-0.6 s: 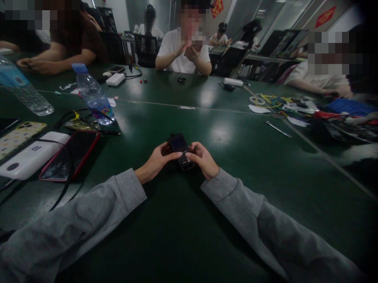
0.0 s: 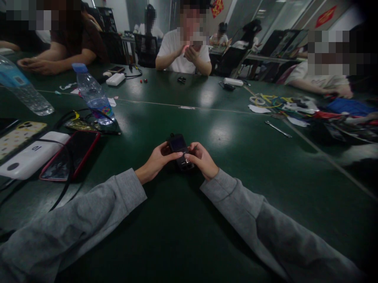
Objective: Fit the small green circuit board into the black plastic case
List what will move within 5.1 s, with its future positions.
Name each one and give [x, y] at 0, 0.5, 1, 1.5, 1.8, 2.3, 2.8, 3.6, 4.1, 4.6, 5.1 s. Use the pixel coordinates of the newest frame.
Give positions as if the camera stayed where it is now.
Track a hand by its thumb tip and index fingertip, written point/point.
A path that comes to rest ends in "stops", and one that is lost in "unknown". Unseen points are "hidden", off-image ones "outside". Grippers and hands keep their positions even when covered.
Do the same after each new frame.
black plastic case: [180, 151] [181, 151] [181, 151] [182, 151] [181, 151] [180, 149] [180, 150] [200, 137] [196, 140] [194, 140] [198, 141]
left hand: [181, 155]/[179, 143] [181, 154]/[180, 143] [179, 154]/[180, 142] [179, 155]/[181, 142] [178, 149]/[180, 142] [170, 140]/[176, 143] stops
right hand: [184, 155]/[192, 150] [184, 154]/[192, 149] [185, 154]/[193, 150] [185, 153]/[192, 149] [185, 152]/[191, 149] [185, 150]/[189, 146] [175, 163]/[184, 138] [197, 143]/[207, 131] [193, 146]/[201, 132] [193, 147]/[200, 132] [207, 138]/[204, 136]

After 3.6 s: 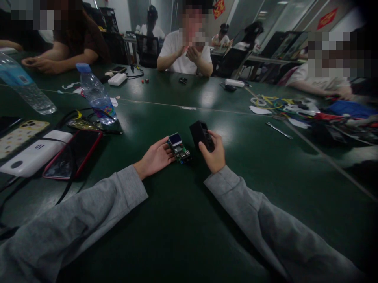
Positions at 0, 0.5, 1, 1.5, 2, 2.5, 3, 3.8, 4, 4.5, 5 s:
black plastic case: [201, 137] [197, 140] [196, 140] [200, 141] [194, 145] [193, 146] [195, 147] [195, 147] [195, 147] [193, 146] [196, 141]
right hand: [199, 143]/[208, 131] [195, 146]/[202, 132] [195, 147]/[201, 132] [208, 138]/[205, 136] [201, 142]/[198, 138] [201, 141]/[197, 139] [203, 141]/[198, 140] [203, 141]/[197, 140] [202, 141]/[197, 139] [201, 141]/[197, 139] [203, 140]/[201, 135]

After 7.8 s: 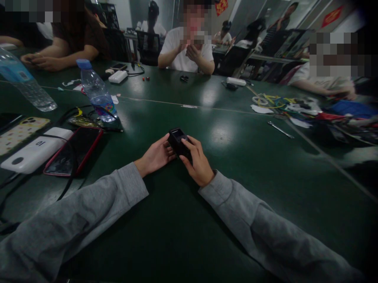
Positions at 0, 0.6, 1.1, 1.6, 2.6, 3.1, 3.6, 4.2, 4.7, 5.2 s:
left hand: [170, 134]/[178, 141] [172, 135]/[180, 140] [174, 138]/[179, 139] [176, 139]/[182, 140] [184, 155]/[184, 141] [183, 155]/[183, 139] [183, 153]/[182, 139] [176, 139]/[183, 142] [176, 138]/[183, 141] [171, 134]/[181, 139]
right hand: [182, 157]/[182, 139] [181, 156]/[184, 137] [185, 153]/[187, 139] [186, 151]/[190, 144] [189, 150]/[196, 147] [189, 150]/[195, 147] [188, 150]/[194, 146] [186, 150]/[189, 145] [187, 149]/[188, 144] [183, 154]/[189, 135]

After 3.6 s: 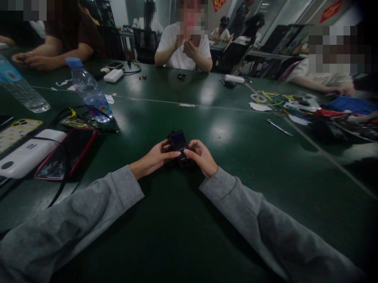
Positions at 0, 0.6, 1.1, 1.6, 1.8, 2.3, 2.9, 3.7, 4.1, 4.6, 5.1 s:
black plastic case: [181, 148] [179, 149] [180, 148] [177, 145] [178, 148] [185, 142] [193, 138] [191, 140] stops
left hand: [179, 154]/[179, 139] [172, 139]/[179, 142] [171, 138]/[179, 141] [167, 135]/[177, 140] [166, 135]/[177, 140] [165, 133]/[176, 140] [162, 132]/[174, 137] [161, 133]/[173, 138] [157, 131]/[174, 138] stops
right hand: [184, 150]/[190, 146] [182, 151]/[186, 145] [183, 149]/[184, 144] [179, 155]/[186, 135] [173, 164]/[182, 135] [181, 157]/[190, 132] [191, 146]/[197, 129] [191, 148]/[194, 132] stops

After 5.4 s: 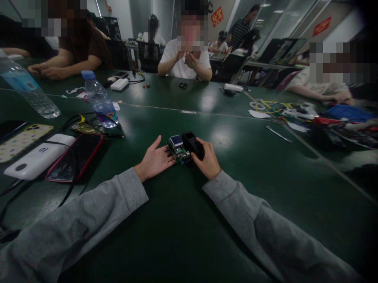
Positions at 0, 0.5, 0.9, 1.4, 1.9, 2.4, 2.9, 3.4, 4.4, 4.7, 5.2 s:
black plastic case: [193, 146] [193, 146] [193, 146] [196, 145] [188, 145] [183, 146] [179, 150] [178, 149] [180, 150] stops
left hand: [163, 137]/[178, 143] [163, 136]/[176, 141] [162, 137]/[176, 141] [162, 137]/[176, 141] [162, 136]/[177, 143] [163, 136]/[177, 143] [163, 136]/[178, 143] [164, 137]/[178, 143] [171, 143]/[176, 142] stops
right hand: [193, 153]/[196, 138] [193, 153]/[196, 138] [193, 153]/[196, 138] [196, 150]/[202, 139] [188, 157]/[198, 144] [184, 158]/[196, 148] [179, 161]/[185, 149] [183, 158]/[186, 149] [180, 162]/[187, 149] stops

